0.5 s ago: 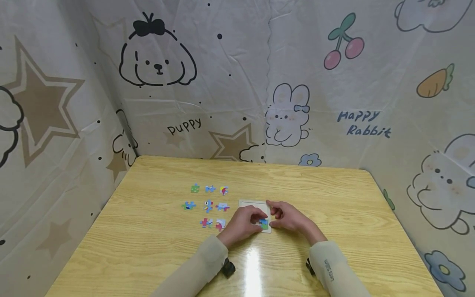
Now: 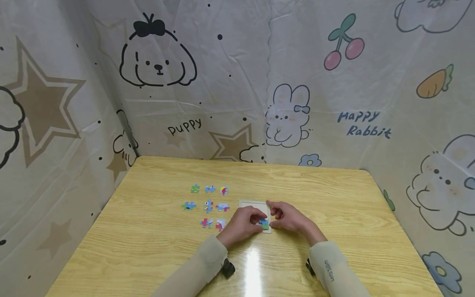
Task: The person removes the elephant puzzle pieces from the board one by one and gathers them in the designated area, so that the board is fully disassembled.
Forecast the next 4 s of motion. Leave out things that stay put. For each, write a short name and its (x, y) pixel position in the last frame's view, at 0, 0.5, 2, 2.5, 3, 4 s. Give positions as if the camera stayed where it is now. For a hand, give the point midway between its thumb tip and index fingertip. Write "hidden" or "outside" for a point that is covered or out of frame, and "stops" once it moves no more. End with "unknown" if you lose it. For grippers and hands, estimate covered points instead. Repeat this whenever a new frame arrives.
blue and green puzzle piece: (264, 224) (263, 224) (232, 220) (208, 219) (189, 220) (186, 221)
left hand: (264, 221) (263, 221) (233, 216) (208, 215) (190, 217) (187, 217)

